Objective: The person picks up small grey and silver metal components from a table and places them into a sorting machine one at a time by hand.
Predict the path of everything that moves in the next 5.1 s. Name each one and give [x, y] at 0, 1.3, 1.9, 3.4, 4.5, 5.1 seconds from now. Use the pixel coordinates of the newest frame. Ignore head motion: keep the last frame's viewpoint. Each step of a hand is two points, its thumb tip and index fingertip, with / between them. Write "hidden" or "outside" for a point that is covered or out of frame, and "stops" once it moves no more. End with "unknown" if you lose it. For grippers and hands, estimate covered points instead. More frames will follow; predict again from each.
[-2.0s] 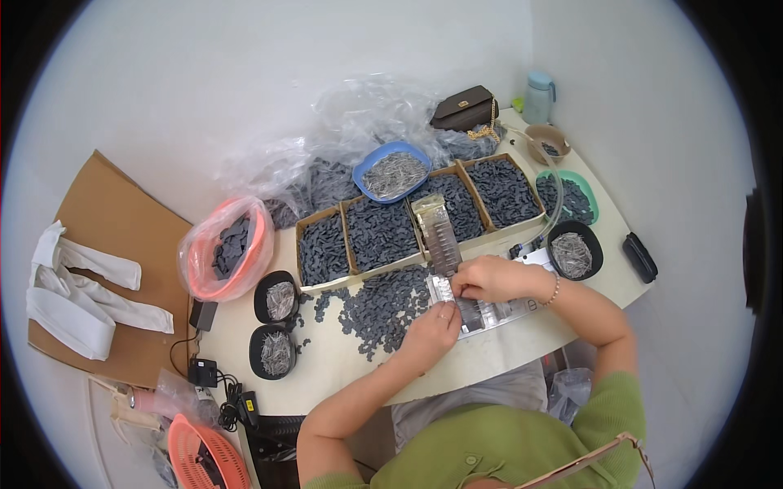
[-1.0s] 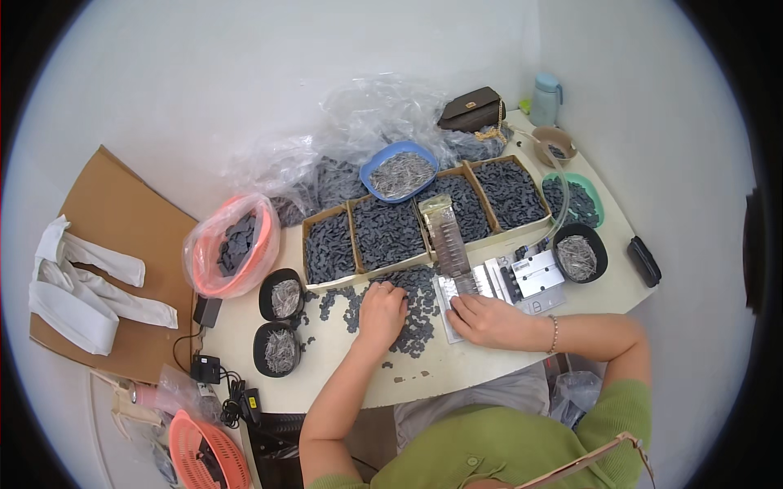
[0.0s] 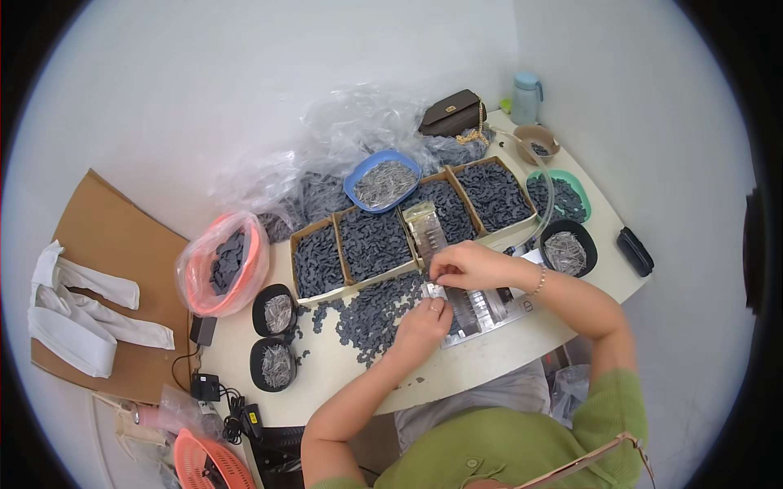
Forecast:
left hand: [439, 321]/[445, 306] [467, 342]/[447, 297] [427, 383]/[416, 344] [329, 347]/[325, 345] [478, 359]/[467, 325] [287, 310]/[282, 306]
right hand: [441, 284]/[436, 278] [571, 202]/[567, 194] [554, 197]/[548, 189] [566, 258]/[564, 250] [478, 320]/[473, 312] [474, 296]/[454, 287]

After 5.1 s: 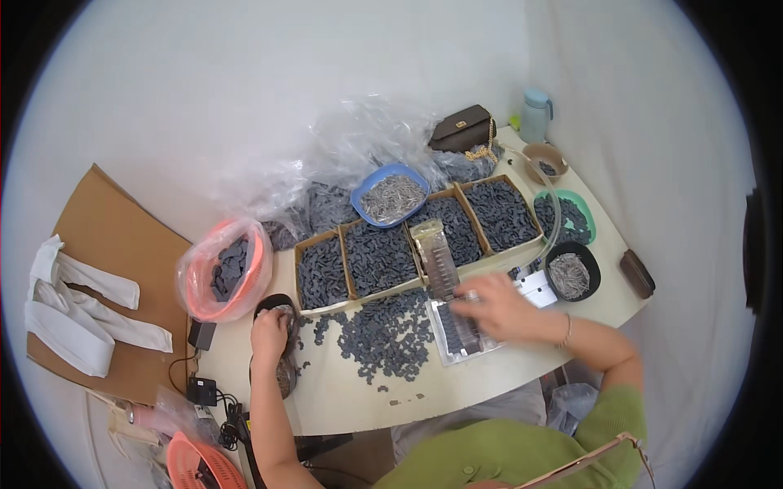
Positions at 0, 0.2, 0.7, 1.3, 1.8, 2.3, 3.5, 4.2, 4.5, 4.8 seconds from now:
hinged ribbed metal jig lid: [436, 258] [436, 258] [436, 258] [436, 258] [436, 258] [436, 258] [436, 258] [459, 320] stops
left hand: [288, 320]/[283, 315] [284, 326]/[282, 324] [292, 316]/[291, 316] [456, 341]/[457, 333] [456, 352]/[450, 325] [463, 344]/[449, 307] [455, 354]/[444, 323] [403, 319]/[403, 299] [414, 315]/[431, 290] [405, 315]/[420, 293]
right hand: [477, 314]/[457, 305] [431, 224]/[424, 215] [404, 209]/[403, 205] [410, 204]/[415, 193] [448, 300]/[453, 290] [467, 324]/[461, 307] [486, 333]/[467, 320] [475, 370]/[465, 360] [469, 395]/[460, 372] [476, 373]/[464, 367]

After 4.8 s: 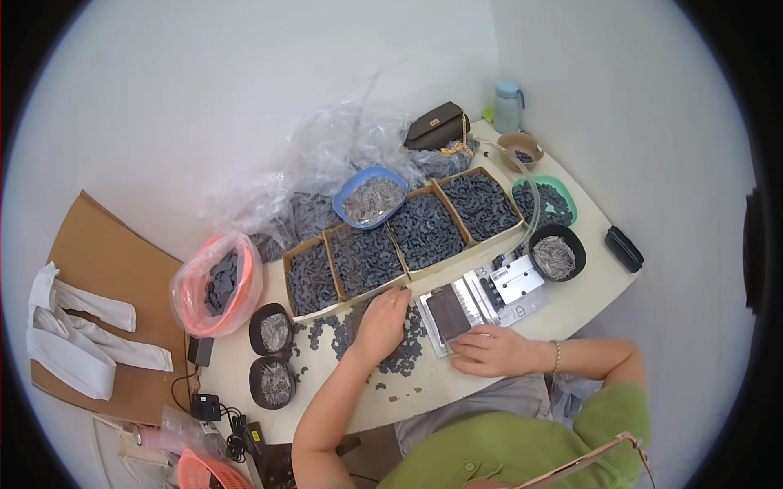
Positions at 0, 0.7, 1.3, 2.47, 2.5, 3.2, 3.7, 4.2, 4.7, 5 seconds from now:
hinged ribbed metal jig lid: [448, 313] [420, 256] stops
left hand: [395, 314]/[408, 290] [444, 346]/[442, 340] [445, 336]/[444, 330] [423, 326]/[423, 319] [430, 331]/[430, 325] [414, 323]/[414, 319] [381, 257]/[376, 252] [438, 344]/[445, 329] [407, 349]/[412, 337] [392, 327]/[393, 319]
right hand: [471, 363]/[458, 358] [471, 208]/[466, 203] [477, 219]/[474, 207] [460, 306]/[452, 300] [460, 308]/[453, 302] [461, 350]/[452, 343] [463, 286]/[453, 280] [438, 233]/[437, 231] [450, 339]/[447, 324] [451, 343]/[448, 328]

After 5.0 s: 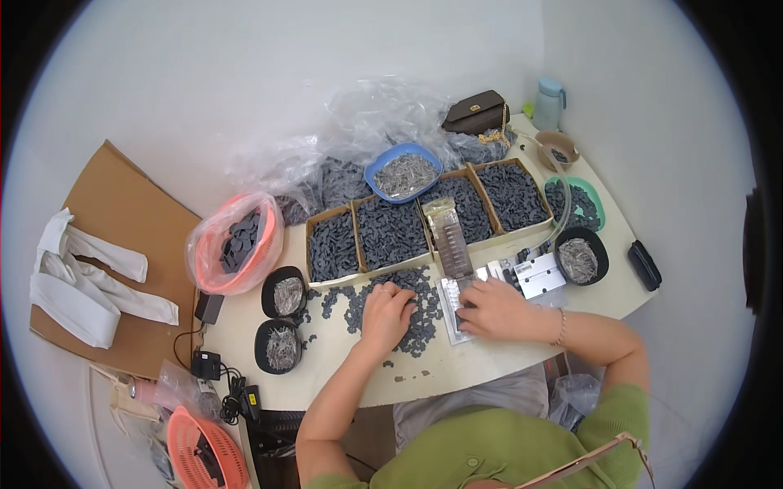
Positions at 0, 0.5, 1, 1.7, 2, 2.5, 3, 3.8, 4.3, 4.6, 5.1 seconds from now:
left hand: [409, 305]/[411, 297] [441, 318]/[444, 309] [435, 328]/[443, 311] [405, 310]/[404, 305] [417, 312]/[416, 308] [454, 320]/[458, 301] [414, 292]/[419, 282] [451, 290]/[450, 284] [453, 297]/[450, 291] stops
right hand: [466, 329]/[465, 314] [436, 290]/[434, 283] [469, 314]/[463, 308] [425, 309]/[423, 302] [432, 300]/[429, 294] [471, 294]/[466, 288] [471, 307]/[461, 295] [576, 217]/[575, 211] [519, 252]/[513, 240] [465, 285]/[465, 275] [461, 283]/[463, 277]

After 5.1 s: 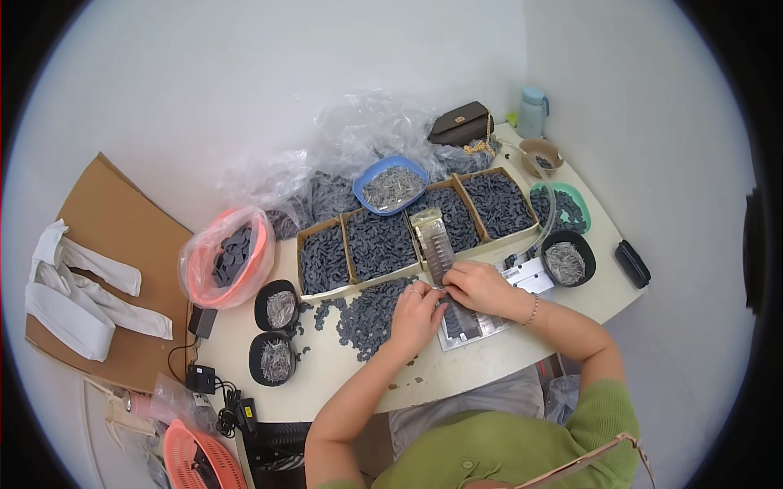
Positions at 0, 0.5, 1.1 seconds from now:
left hand: [443, 305]/[440, 296] [356, 325]/[352, 318] [264, 360]/[261, 357]
right hand: [449, 291]/[452, 285] [460, 306]/[448, 294] [565, 267]/[566, 258]

